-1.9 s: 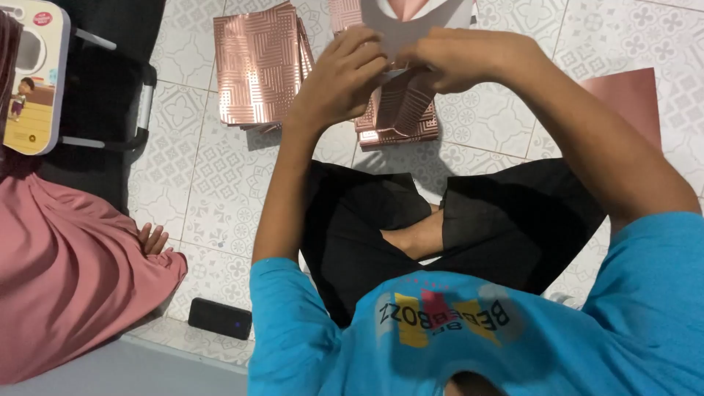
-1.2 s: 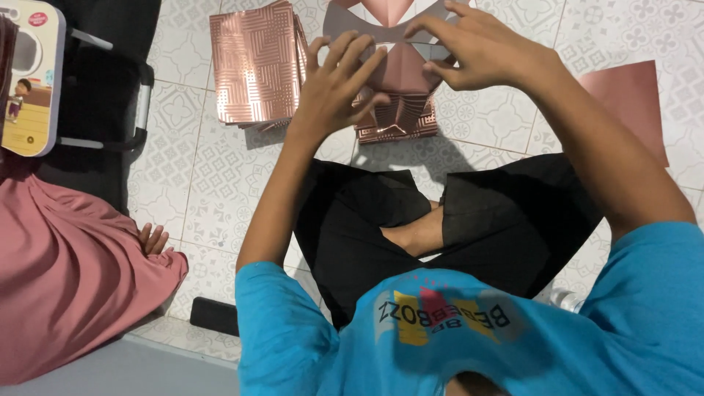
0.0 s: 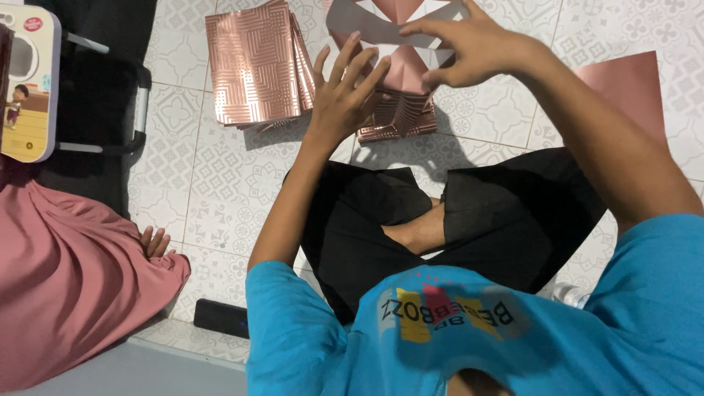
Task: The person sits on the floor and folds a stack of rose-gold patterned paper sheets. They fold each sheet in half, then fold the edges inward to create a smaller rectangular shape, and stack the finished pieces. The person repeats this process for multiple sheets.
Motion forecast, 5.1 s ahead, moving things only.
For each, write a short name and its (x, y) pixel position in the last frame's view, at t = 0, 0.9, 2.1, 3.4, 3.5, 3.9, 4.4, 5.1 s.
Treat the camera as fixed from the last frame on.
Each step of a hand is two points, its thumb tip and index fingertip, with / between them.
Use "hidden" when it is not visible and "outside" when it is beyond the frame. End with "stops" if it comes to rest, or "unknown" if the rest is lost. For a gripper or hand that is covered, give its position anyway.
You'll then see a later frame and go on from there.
rose-gold patterned paper bag: (398, 49) (397, 47) (389, 64) (395, 63) (394, 62) (389, 57) (400, 51) (392, 75)
left hand: (379, 81)/(387, 60) (403, 101)/(386, 69) (382, 88)/(378, 73) (368, 101)/(376, 85) (361, 96)/(370, 90) (365, 108)/(375, 96) (372, 99)/(358, 75) (422, 101)/(388, 53)
right hand: (424, 88)/(400, 34) (432, 71)/(428, 42) (393, 85)/(403, 71) (389, 94)/(387, 91) (395, 91)/(399, 88) (398, 95)/(391, 85) (400, 85)/(396, 83) (424, 44)/(424, 41)

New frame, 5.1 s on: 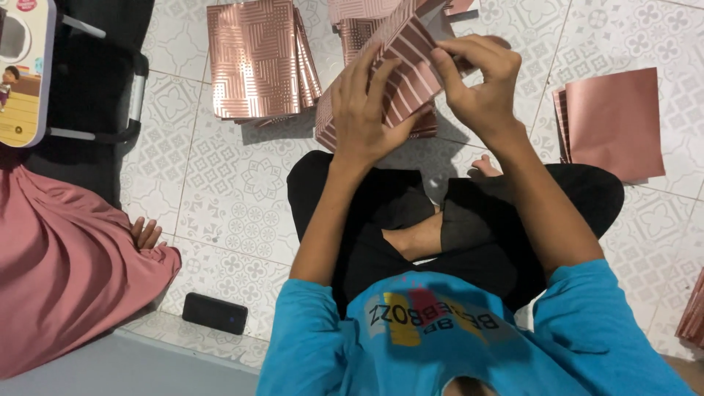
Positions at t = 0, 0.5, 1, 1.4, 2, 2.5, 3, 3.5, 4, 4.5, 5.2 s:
rose-gold patterned paper bag: (398, 79) (432, 104) (437, 98) (428, 93) (430, 91) (429, 88) (429, 91) (421, 93) (417, 86) (418, 90) (427, 80)
left hand: (426, 107)/(396, 57) (420, 144)/(405, 101) (429, 97)/(425, 80) (419, 99)/(420, 87) (428, 97)/(426, 76) (416, 95)/(431, 76) (426, 92)/(431, 82) (415, 82)/(417, 78) (397, 82)/(403, 77) (397, 81)/(401, 72) (419, 146)/(424, 105)
right hand: (433, 51)/(433, 47) (455, 58)/(457, 34) (439, 87)/(448, 57) (445, 93)/(445, 74) (446, 70)/(444, 65) (439, 86)/(440, 71) (436, 74)/(444, 75) (430, 69)/(432, 65) (435, 56)/(431, 57) (403, 69)/(424, 72) (417, 36)/(439, 29)

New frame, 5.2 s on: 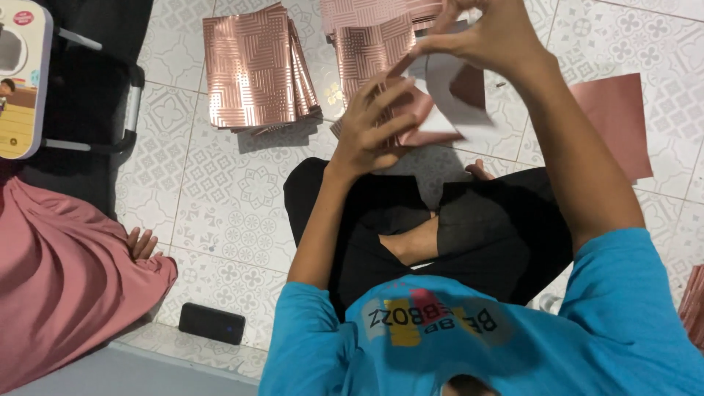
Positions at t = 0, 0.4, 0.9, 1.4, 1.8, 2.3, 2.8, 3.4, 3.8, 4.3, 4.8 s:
rose-gold patterned paper bag: (420, 88) (420, 67) (408, 46) (412, 56) (413, 60) (414, 58) (408, 60) (404, 63) (388, 92) (387, 99) (390, 93)
left hand: (414, 152)/(417, 112) (400, 136)/(399, 101) (409, 88)/(389, 70) (389, 93)/(391, 78) (392, 87)/(399, 84) (398, 83)/(403, 84) (385, 93)/(391, 96) (393, 103)/(353, 62) (411, 106)/(418, 56) (413, 117)/(416, 65) (412, 110)/(403, 72)
right hand: (409, 46)/(430, 39) (435, 138)/(426, 99) (431, 77)/(421, 73) (415, 85)/(411, 69) (411, 78)/(422, 75) (422, 74)/(420, 78) (405, 84)/(408, 87) (438, 72)/(445, 75) (444, 64)/(445, 45) (443, 37)/(447, 56) (434, 78)/(424, 51)

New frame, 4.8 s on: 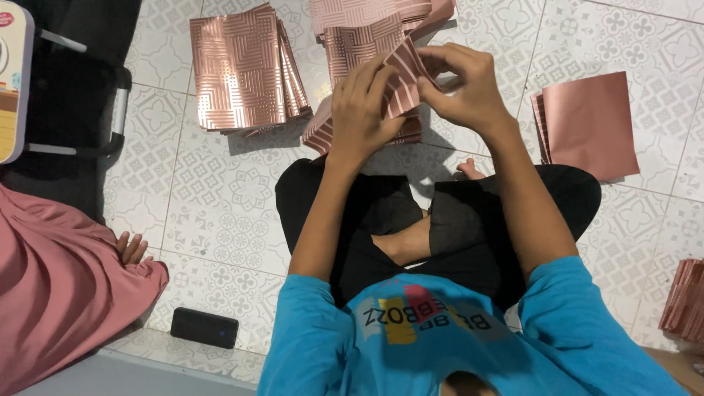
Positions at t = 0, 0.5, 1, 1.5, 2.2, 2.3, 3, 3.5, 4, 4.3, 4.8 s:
rose-gold patterned paper bag: (380, 93) (364, 90) (363, 91) (372, 95) (382, 106) (382, 105) (388, 114) (383, 76) (358, 98) (355, 104) (372, 111)
left hand: (402, 110)/(392, 72) (403, 105)/(396, 51) (408, 107)/(395, 51) (394, 100)/(400, 70) (406, 96)/(403, 86) (389, 95)/(397, 101) (410, 97)/(402, 71) (412, 140)/(407, 75) (387, 125)/(390, 81) (384, 123)/(379, 77) (401, 128)/(395, 79)
right hand: (423, 78)/(412, 51) (417, 76)/(416, 66) (417, 74)/(414, 71) (405, 102)/(419, 64) (412, 97)/(413, 81) (414, 96)/(413, 80) (410, 72)/(409, 68) (440, 29)/(436, 20) (417, 76)/(415, 83) (456, 37)/(453, 42) (417, 62)/(407, 58)

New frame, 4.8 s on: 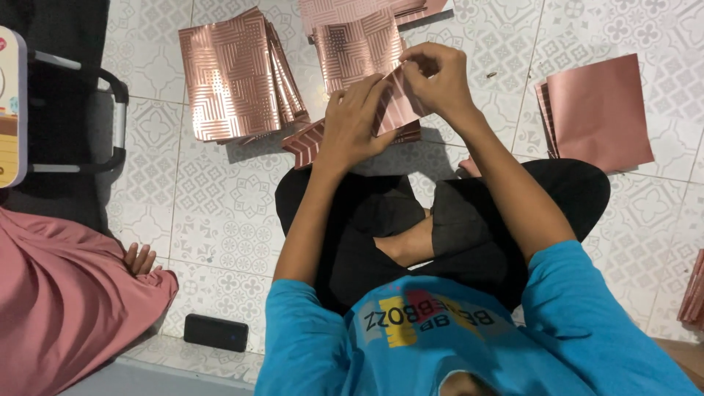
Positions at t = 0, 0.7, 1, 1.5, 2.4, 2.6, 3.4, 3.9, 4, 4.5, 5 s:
rose-gold patterned paper bag: (365, 116) (354, 113) (355, 111) (354, 112) (349, 122) (352, 118) (365, 71) (361, 82) (360, 85) (366, 90) (367, 91)
left hand: (396, 131)/(387, 82) (390, 121)/(380, 74) (388, 120)/(380, 70) (386, 122)/(380, 70) (377, 99)/(391, 75) (374, 98)/(389, 70) (343, 102)/(319, 81) (342, 121)/(340, 109) (352, 107)/(351, 92) (367, 143)/(360, 111) (366, 149)/(351, 129)
right hand: (409, 63)/(398, 60) (400, 91)/(398, 88) (399, 90)/(397, 85) (397, 89)/(393, 91) (387, 100)/(388, 90) (394, 98)/(389, 90) (404, 80)/(413, 64) (396, 99)/(388, 93) (394, 98)/(382, 88) (400, 146)/(384, 106) (409, 133)/(402, 109)

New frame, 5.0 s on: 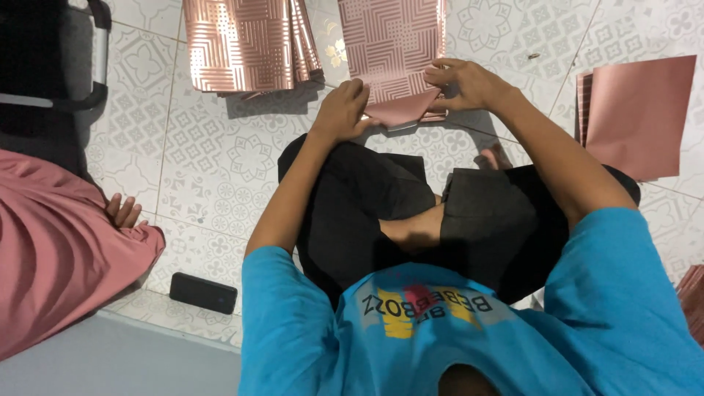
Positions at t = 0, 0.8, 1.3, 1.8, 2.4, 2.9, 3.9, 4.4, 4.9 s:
left hand: (383, 122)/(367, 96) (359, 69)/(355, 76) (372, 63)/(377, 38) (371, 73)/(378, 72) (376, 63)/(379, 75) (358, 76)/(368, 69) (383, 104)/(382, 81) (389, 138)/(390, 95) (386, 126)/(383, 101)
right hand: (431, 109)/(426, 80) (433, 56)/(429, 59) (407, 75)/(405, 48) (393, 81)/(411, 35) (420, 63)/(414, 26) (424, 60)/(419, 59) (376, 97)/(373, 69) (418, 122)/(422, 80) (426, 140)/(422, 78)

